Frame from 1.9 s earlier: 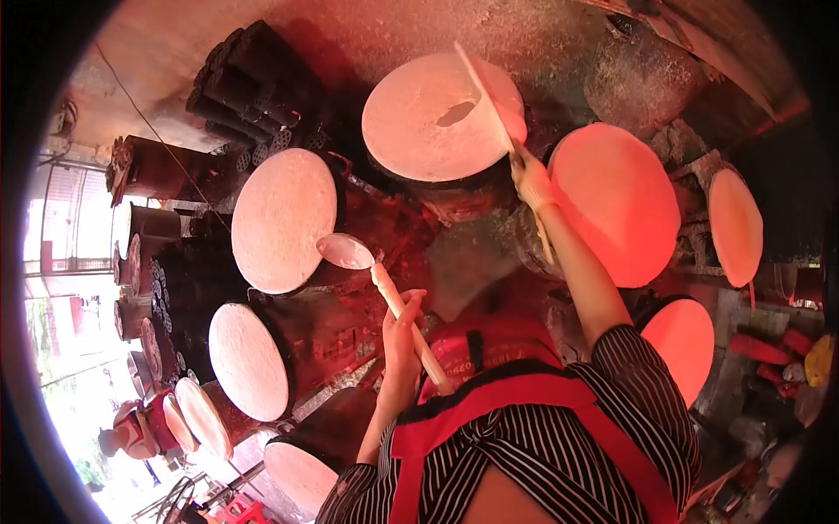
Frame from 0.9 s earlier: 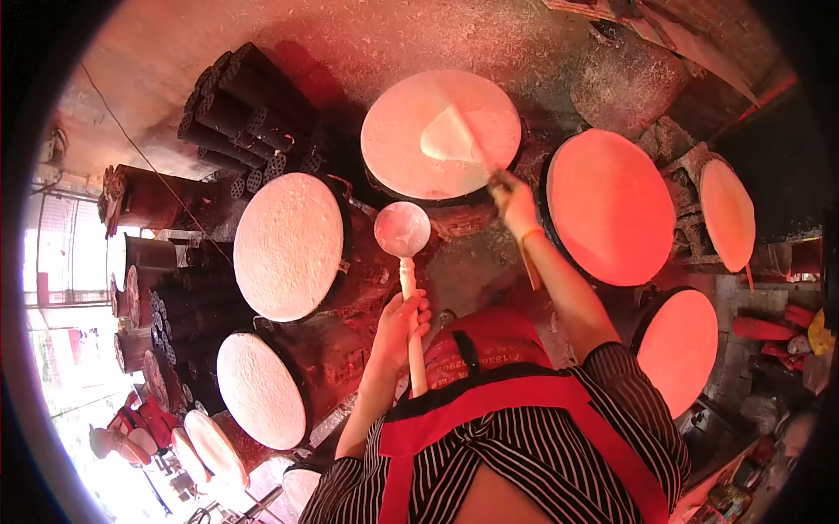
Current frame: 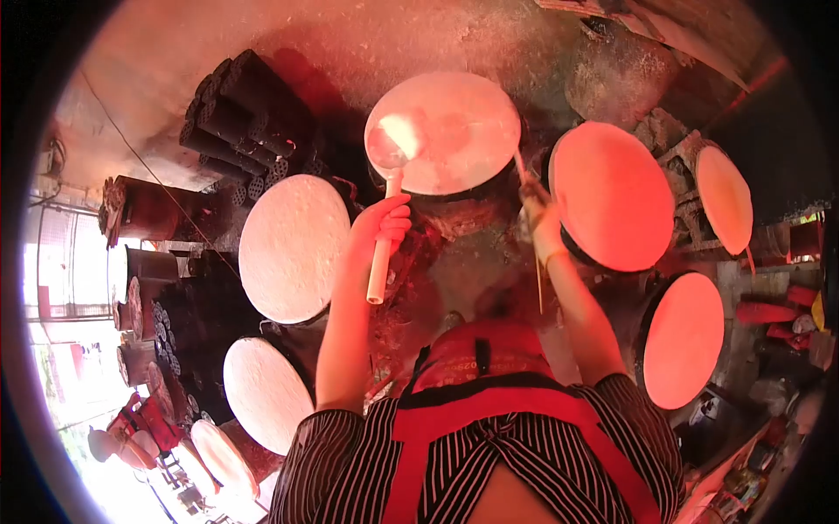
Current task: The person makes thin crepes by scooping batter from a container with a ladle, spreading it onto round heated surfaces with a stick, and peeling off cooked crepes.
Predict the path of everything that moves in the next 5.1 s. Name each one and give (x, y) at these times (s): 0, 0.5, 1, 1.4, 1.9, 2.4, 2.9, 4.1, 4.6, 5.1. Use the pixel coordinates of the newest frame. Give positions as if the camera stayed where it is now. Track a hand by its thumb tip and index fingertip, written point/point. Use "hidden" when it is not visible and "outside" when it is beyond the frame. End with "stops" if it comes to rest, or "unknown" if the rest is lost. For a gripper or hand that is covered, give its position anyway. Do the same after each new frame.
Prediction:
metal ladle with pale handle: (392, 196) (388, 296) (487, 294) (534, 251) (623, 282) (642, 373) outside outside outside outside
long flat wooden stick: (530, 210) (473, 231) (549, 171) (735, 144) (788, 249) (736, 262) (468, 453) outside outside (506, 503)
thin round crepe: (611, 196) (611, 196) (624, 195) (689, 170) (765, 181) (731, 203) hidden hidden hidden (722, 202)
left hand: (399, 192)/(397, 198) (395, 296)/(392, 301) (490, 299)/(495, 297) (541, 253)/(541, 256) (618, 287)/(630, 283) (635, 382)/(648, 370) outside outside outside outside
right hand: (524, 187)/(522, 176) (491, 275)/(489, 255) (569, 205)/(578, 187) (737, 160)/(739, 150) (792, 234)/(786, 237) (747, 249)/(744, 247) (494, 457)/(485, 454) outside outside (556, 497)/(546, 496)

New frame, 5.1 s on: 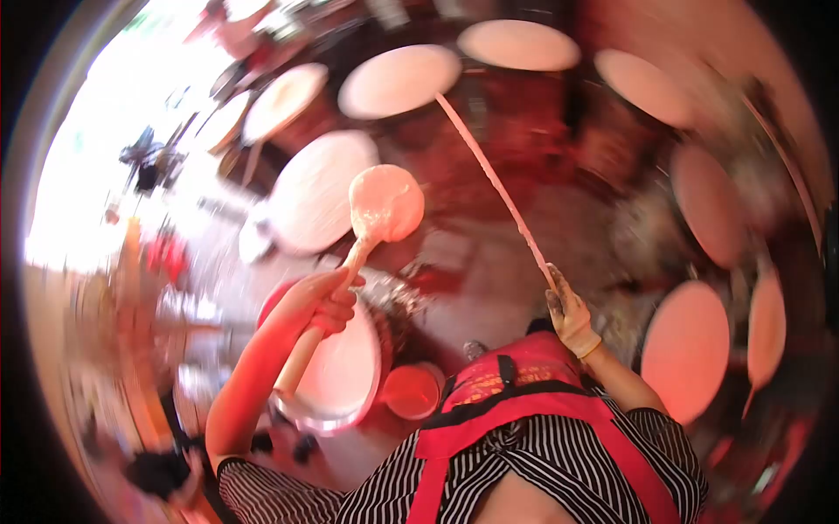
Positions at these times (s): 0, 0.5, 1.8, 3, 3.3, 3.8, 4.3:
metal ladle with pale handle: (353, 262) (775, 200) (719, 127) (645, 139) (648, 142) (639, 155) (638, 131)
long flat wooden stick: (520, 223) (777, 240) (733, 213) (740, 210) (753, 243) (736, 222) (708, 246)
left hand: (343, 264)/(360, 277) (773, 208)/(768, 195) (720, 140)/(713, 134) (653, 152)/(651, 156) (658, 155)/(655, 158) (649, 171)/(641, 174) (642, 144)/(641, 149)
right hand: (551, 290)/(553, 264) (763, 296)/(778, 279) (738, 211)/(740, 219) (741, 224)/(739, 220) (755, 245)/(755, 240) (738, 245)/(734, 238) (702, 272)/(702, 266)

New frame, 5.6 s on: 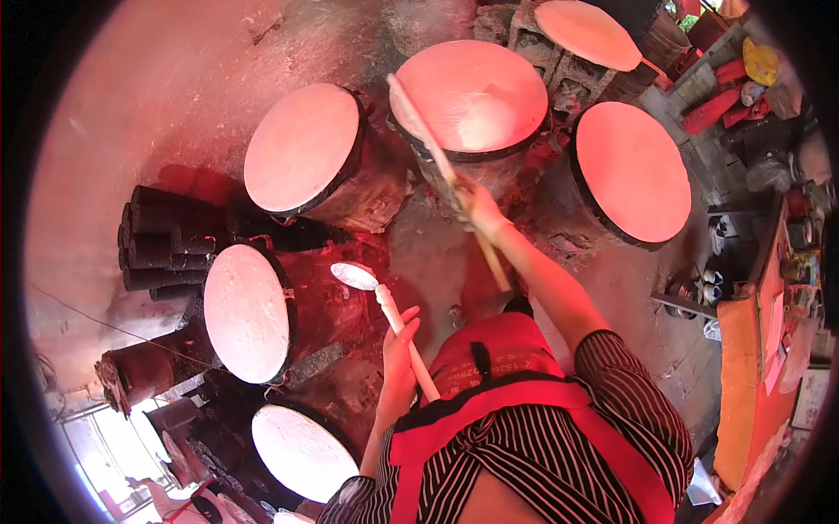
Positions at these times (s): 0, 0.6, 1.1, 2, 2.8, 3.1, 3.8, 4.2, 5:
metal ladle with pale handle: (391, 310) (466, 252) (482, 212) (472, 155) (439, 206) (464, 237) (660, 225) (671, 219) (689, 176)
long flat wooden stick: (448, 174) (551, 125) (566, 163) (562, 142) (527, 178) (510, 209) (627, 76) (626, 73) (622, 68)
thin round crepe: (633, 172) (633, 172) (633, 172) (633, 172) (633, 172) (633, 172) (615, 170) (624, 164) (710, 38)
left hand: (416, 319)/(414, 304) (491, 252)/(488, 248) (498, 219)/(497, 219) (484, 154)/(482, 160) (451, 207)/(446, 210) (471, 237)/(468, 242) (656, 232)/(665, 220) (669, 225)/(675, 216) (692, 189)/(694, 181)
right hand: (456, 180)/(451, 167) (566, 138)/(556, 130) (547, 136)/(543, 127) (569, 156)/(568, 141) (547, 204)/(542, 189) (551, 243)/(545, 217) (654, 103)/(651, 100) (658, 99)/(656, 97) (726, 11)/(727, 6)

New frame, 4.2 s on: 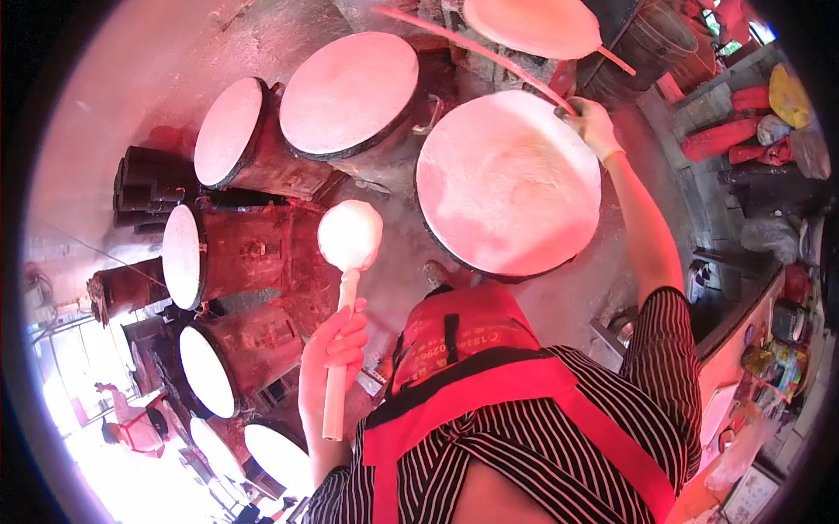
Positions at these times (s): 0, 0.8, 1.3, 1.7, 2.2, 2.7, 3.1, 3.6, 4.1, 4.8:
metal ladle with pale handle: (346, 301) (322, 271) (314, 231) (414, 351) (594, 264) (586, 207) (468, 347) (432, 393) (456, 406) (513, 439)
long flat wooden stick: (514, 68) (517, 61) (518, 56) (575, 48) (639, 276) (614, 270) (582, 277) (594, 291) (580, 301) (615, 224)
thin round crepe: (509, 183) (661, 18) (593, 45) (563, 27) stops
left hand: (340, 307)/(358, 299) (316, 289)/(337, 276) (303, 278)/(327, 257) (407, 387)/(438, 355) (597, 275)/(600, 263) (573, 216)/(567, 216) (481, 346)/(480, 356) (448, 388)/(447, 395) (469, 399)/(469, 403) (524, 430)/(517, 417)

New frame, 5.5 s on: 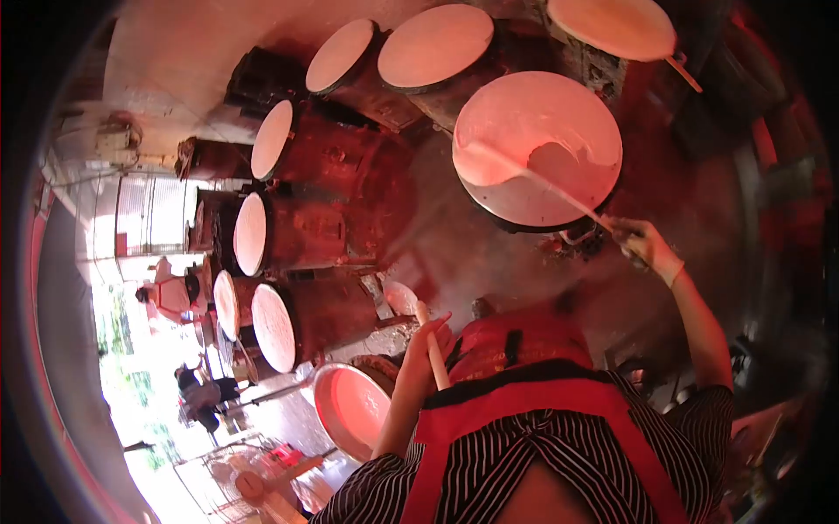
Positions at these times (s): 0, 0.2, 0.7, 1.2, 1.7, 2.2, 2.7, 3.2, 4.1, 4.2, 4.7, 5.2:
metal ladle with pale handle: (425, 320) (412, 300) (341, 320) (337, 333) (371, 328) (425, 324) (428, 319) (424, 297) (462, 219) (430, 241) (377, 291) (283, 319)
long flat wooden stick: (574, 202) (558, 210) (417, 188) (445, 243) (479, 248) (560, 246) (569, 244) (558, 241) (510, 261) (561, 270) (556, 230) (308, 233)
left hand: (436, 325)/(444, 315) (424, 300)/(434, 297) (349, 324)/(358, 318) (344, 335)/(355, 330) (381, 335)/(393, 326) (437, 331)/(449, 322) (445, 324)/(452, 324) (429, 308)/(434, 304) (469, 222)/(481, 219) (436, 236)/(445, 238) (380, 291)/(380, 293) (283, 313)/(285, 316)
right hand: (617, 229)/(606, 217) (587, 248)/(581, 231) (412, 202)/(416, 189) (437, 257)/(451, 241) (477, 273)/(485, 254) (572, 274)/(570, 255) (562, 250)/(566, 227) (553, 258)/(562, 243) (515, 279)/(515, 265) (559, 260)/(558, 252) (553, 283)/(561, 262) (327, 240)/(334, 237)

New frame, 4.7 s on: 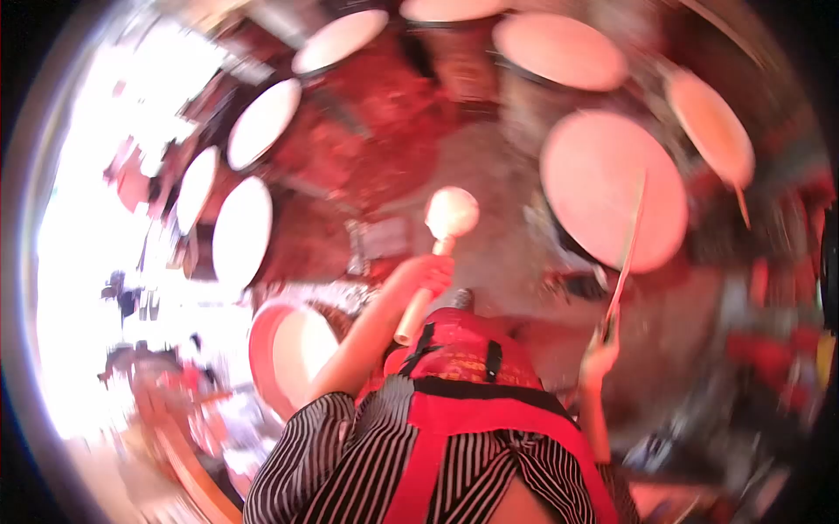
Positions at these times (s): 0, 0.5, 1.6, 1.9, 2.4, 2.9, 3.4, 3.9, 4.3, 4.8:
metal ladle with pale handle: (439, 254) (277, 234) (217, 152) (210, 160) (206, 219) (196, 230) (253, 327) (304, 354) (243, 340) (171, 370)
long flat wooden stick: (623, 275) (351, 148) (217, 86) (194, 61) (155, 132) (206, 145) (202, 174) (273, 345) (252, 308) (175, 296)
thin round crepe: (264, 123) (264, 123) (241, 102) (222, 75) (162, 176) (199, 185) stops
left hand: (444, 255)/(442, 258) (281, 227)/(282, 231) (216, 154)/(218, 149) (209, 161)/(212, 157) (204, 220)/(207, 218) (195, 235)/(196, 230) (252, 325)/(253, 332) (301, 364)/(305, 363) (242, 342)/(242, 342) (165, 371)/(173, 366)
right hand: (599, 319)/(613, 304) (375, 166)/(382, 167) (227, 91)/(229, 94) (200, 72)/(196, 75) (147, 137)/(148, 139) (206, 154)/(209, 155) (207, 176)/(213, 180) (276, 326)/(270, 337) (262, 273)/(249, 289) (203, 255)/(184, 262)

